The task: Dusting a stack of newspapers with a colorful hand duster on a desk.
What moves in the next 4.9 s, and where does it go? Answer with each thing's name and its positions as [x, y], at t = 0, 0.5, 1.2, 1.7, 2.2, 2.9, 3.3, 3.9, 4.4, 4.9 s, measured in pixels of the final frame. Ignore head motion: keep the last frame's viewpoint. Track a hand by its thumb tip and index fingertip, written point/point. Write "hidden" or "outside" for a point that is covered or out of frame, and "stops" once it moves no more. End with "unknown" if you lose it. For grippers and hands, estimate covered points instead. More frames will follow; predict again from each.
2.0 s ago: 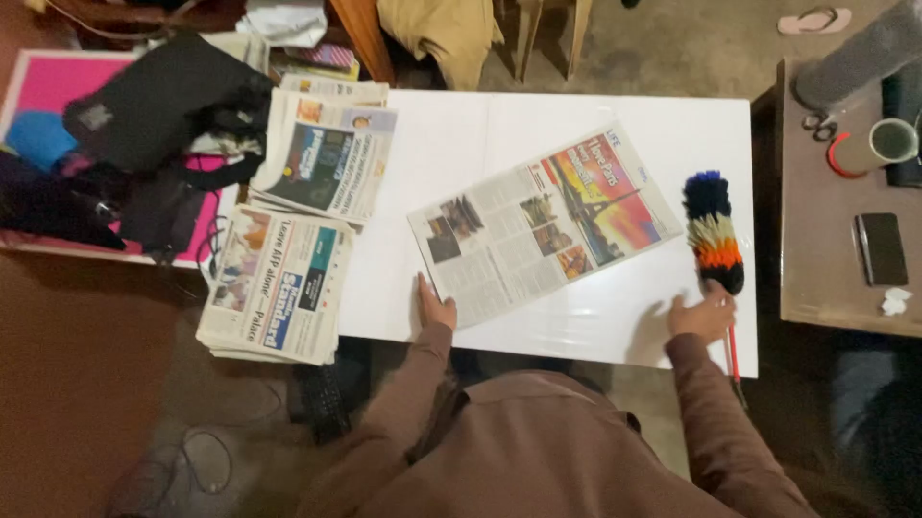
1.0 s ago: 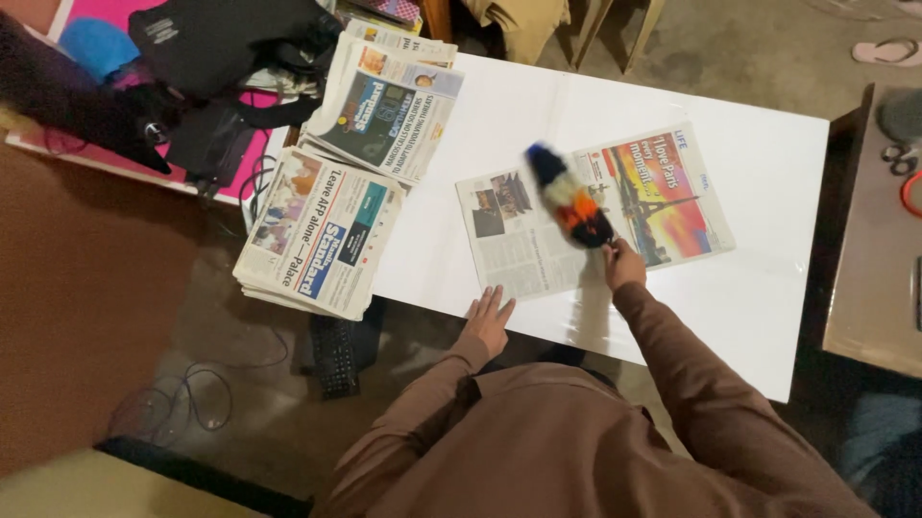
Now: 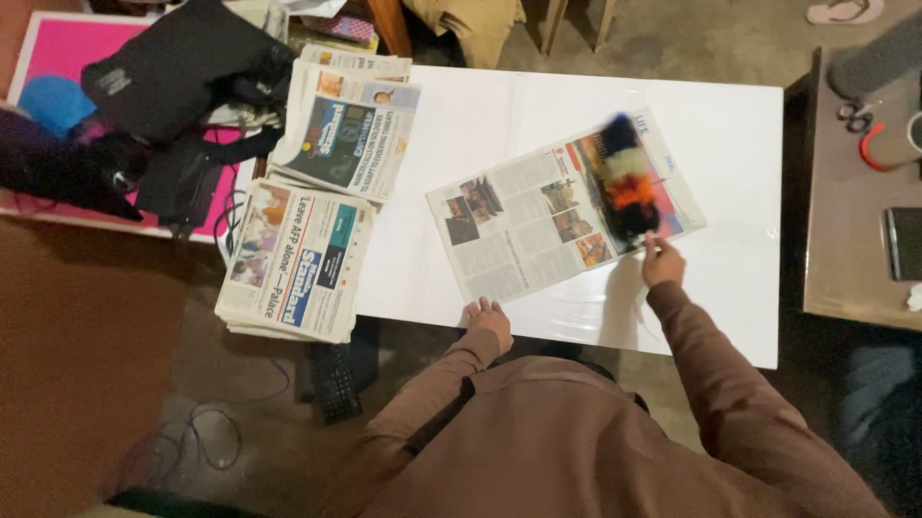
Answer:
multicolored hand duster with red handle: [631, 193] [691, 239] [612, 200] [621, 225] [635, 281] [735, 263] stops
newspaper with 'I love Paris' back page and 'Transport strike' headline: [565, 210] [565, 210] [565, 210] [565, 210] [565, 210] [565, 210] [572, 226] [573, 160] [568, 258] [639, 160]
left hand: [506, 338]/[493, 303] [510, 327]/[495, 325] [520, 324]/[501, 317] [516, 322]/[495, 313] [516, 318]/[498, 317] [548, 304]/[550, 273] [536, 303]/[552, 284] [559, 241]/[563, 214] [547, 218]/[543, 184] [523, 196]/[528, 180]
right hand: [648, 241]/[648, 243] [697, 297]/[697, 293] [653, 229]/[653, 231] [674, 254]/[670, 253] [683, 313]/[679, 314] [680, 316]/[697, 305] [623, 270]/[623, 271] [573, 248]/[578, 222] [665, 216]/[667, 190] [756, 179]/[767, 176]

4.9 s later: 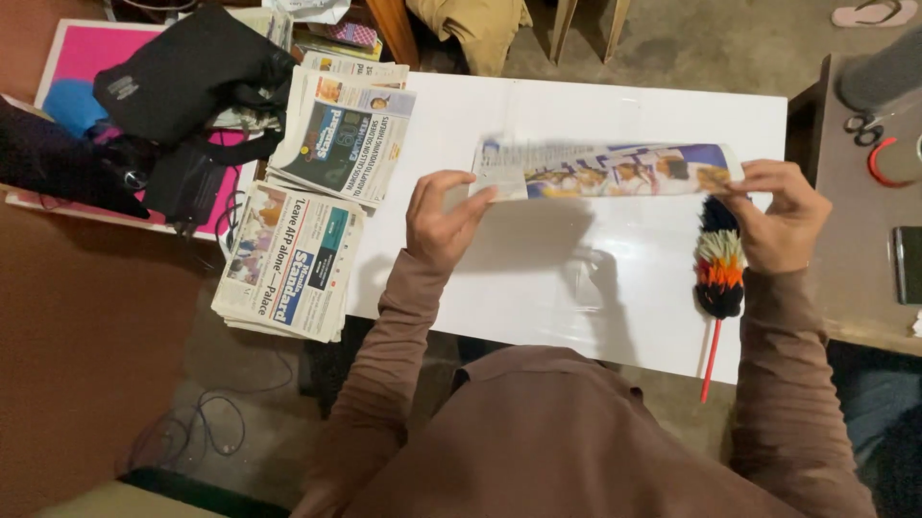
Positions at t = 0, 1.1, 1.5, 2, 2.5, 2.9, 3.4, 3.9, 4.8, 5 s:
newspaper with 'I love Paris' back page and 'Transport strike' headline: [605, 170] [556, 236] [488, 169] [330, 122] [344, 143] stops
newspaper with 'Leave AFP alone' headline: [288, 259] [288, 259] [288, 259] [288, 259] [288, 259] [288, 259] [294, 257] [384, 267] [570, 278] [586, 276]
left hand: [486, 203]/[488, 188] [498, 272]/[491, 264] [442, 246]/[441, 226] [321, 174]/[313, 162] [333, 232]/[324, 219] [350, 282]/[322, 262] [313, 269]/[306, 264] [398, 263]/[381, 234] [532, 204]/[545, 181] [554, 211]/[567, 190]
right hand: [722, 193]/[732, 192] [586, 243]/[582, 240] [561, 210]/[550, 198] [495, 288]/[492, 283] [460, 301]/[458, 299] [435, 306]/[432, 305] [425, 303]/[423, 304] [402, 307]/[412, 260] [619, 287]/[611, 267] [637, 283]/[629, 263]

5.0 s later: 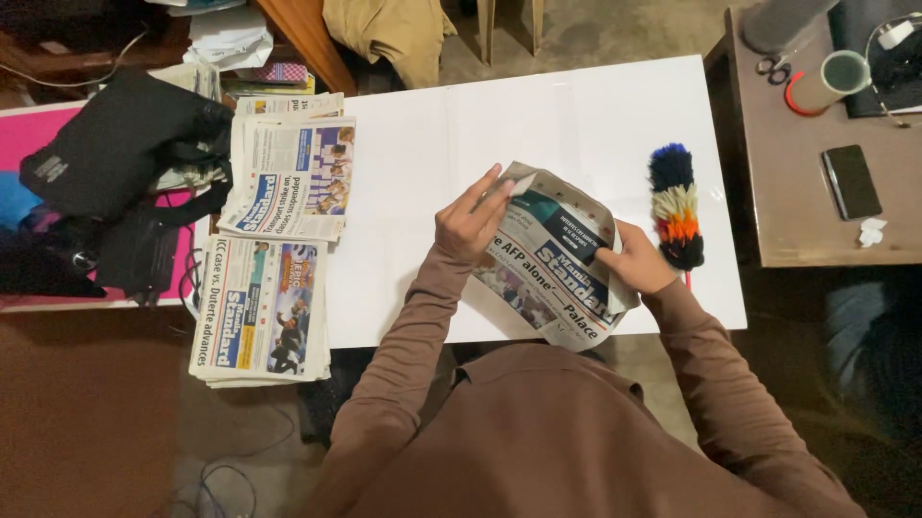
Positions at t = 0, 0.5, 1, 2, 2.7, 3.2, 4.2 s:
multicolored hand duster with red handle: [678, 227] [678, 227] [678, 227] [678, 227] [678, 227] [696, 231] [627, 258]
newspaper with 'Leave AFP alone' headline: [552, 255] [544, 170] [513, 202] [564, 226] [523, 224] [510, 236] [510, 236]
left hand: [504, 199]/[510, 177] [510, 208]/[514, 200] [489, 216]/[488, 210] [451, 249]/[461, 234] [528, 300]/[522, 261] [518, 314]/[515, 275] [508, 311]/[519, 270]
right hand: [601, 250]/[589, 232] [618, 227]/[641, 174] [581, 230]/[604, 171] [665, 182]/[655, 175] [621, 236]/[632, 223] [694, 275]/[697, 275] [628, 301]/[629, 303]

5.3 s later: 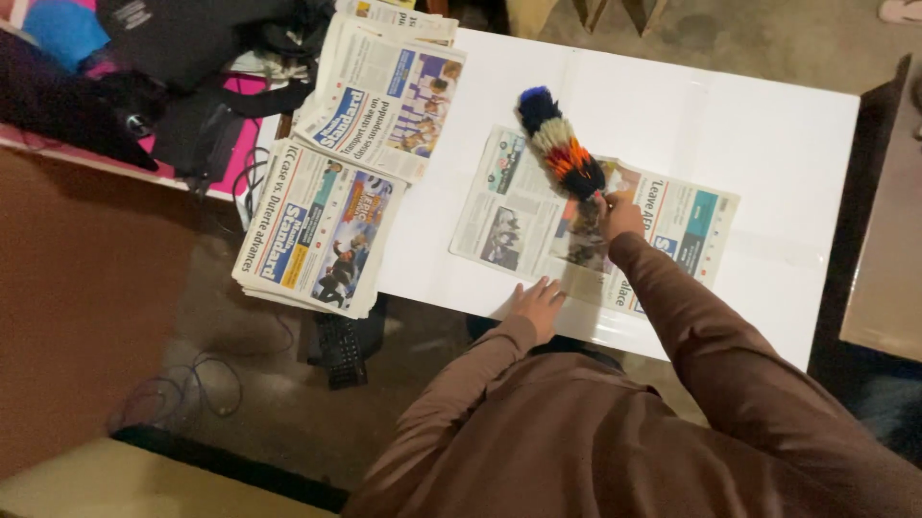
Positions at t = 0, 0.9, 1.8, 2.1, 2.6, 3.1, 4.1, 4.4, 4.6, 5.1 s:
multicolored hand duster with red handle: [571, 160] [641, 214] [629, 239] [702, 271] [741, 289] [714, 322] [638, 318] [692, 303] [611, 308] [641, 272]
left hand: [550, 331]/[562, 295] [550, 328]/[552, 306] [557, 322]/[568, 292] [555, 323]/[570, 294] [547, 325]/[573, 291] [542, 326]/[571, 285] [547, 324]/[568, 281] stops
right hand: [593, 201]/[596, 202] [663, 267]/[657, 270] [662, 283]/[660, 289] [703, 320]/[701, 330] [726, 338]/[720, 344] [701, 381]/[700, 379] [663, 377]/[662, 370] [680, 358]/[677, 359] [637, 351]/[638, 347] [659, 318]/[660, 314]

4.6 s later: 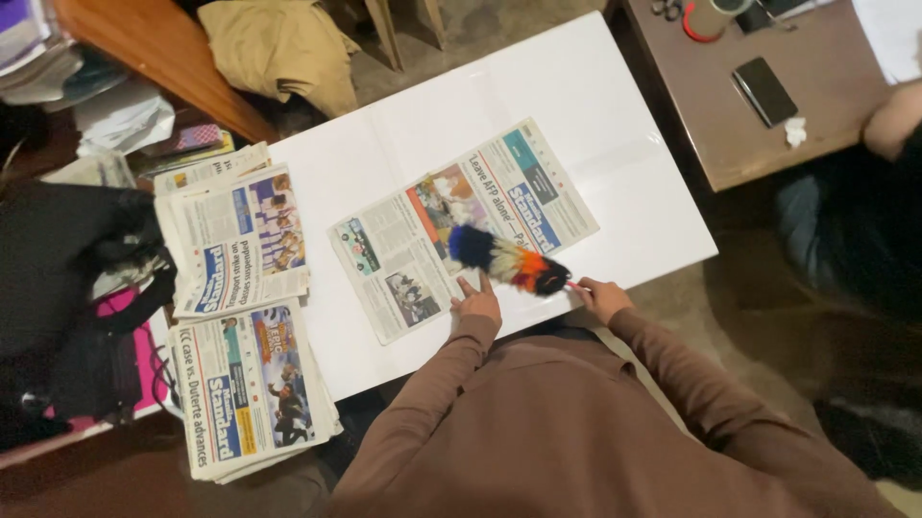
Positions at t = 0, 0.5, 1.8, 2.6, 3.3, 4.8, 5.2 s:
multicolored hand duster with red handle: [530, 270] [533, 228] [556, 226] [539, 228] [561, 172] [616, 143] [555, 263]
left hand: [488, 311]/[479, 270] [494, 307]/[484, 273] [496, 311]/[486, 268] [498, 309]/[486, 265] [496, 301]/[487, 264] [504, 298]/[488, 260] [503, 294]/[487, 257]
right hand: [574, 291]/[575, 287] [573, 254]/[574, 250] [601, 247]/[601, 242] [596, 249]/[594, 253] [582, 214]/[585, 217] [629, 191]/[629, 196] [617, 268]/[616, 267]

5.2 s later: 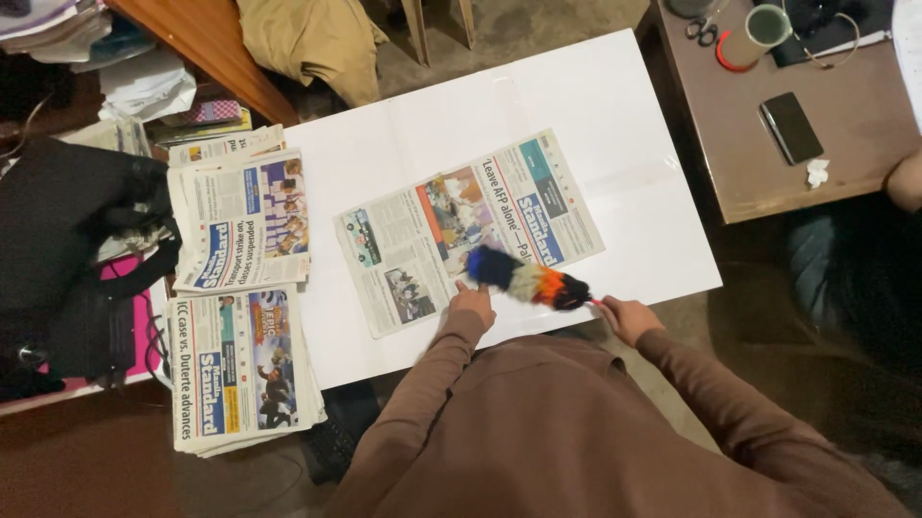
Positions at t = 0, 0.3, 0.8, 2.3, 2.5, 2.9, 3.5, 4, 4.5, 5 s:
multicolored hand duster with red handle: [547, 286] [624, 214] [610, 203] stops
newspaper with 'Leave AFP alone' headline: [468, 233] [468, 233] [468, 233] [487, 224] stops
left hand: [490, 314]/[479, 275] [498, 314]/[495, 284] [497, 306]/[498, 286] [536, 231]/[527, 214] [541, 267]/[530, 242] [521, 264]/[524, 252] [520, 262]/[507, 252] [512, 258]/[504, 252] [506, 254]/[504, 248] [510, 247]/[507, 249]
right hand: [606, 300]/[606, 298] [643, 267]/[646, 263] [590, 287]/[584, 297] [547, 231]/[529, 231] [560, 231]/[532, 234] [553, 234]/[527, 239] [539, 236]/[525, 237] [534, 241]/[525, 236] [542, 238]/[527, 239] [528, 246]/[525, 239]

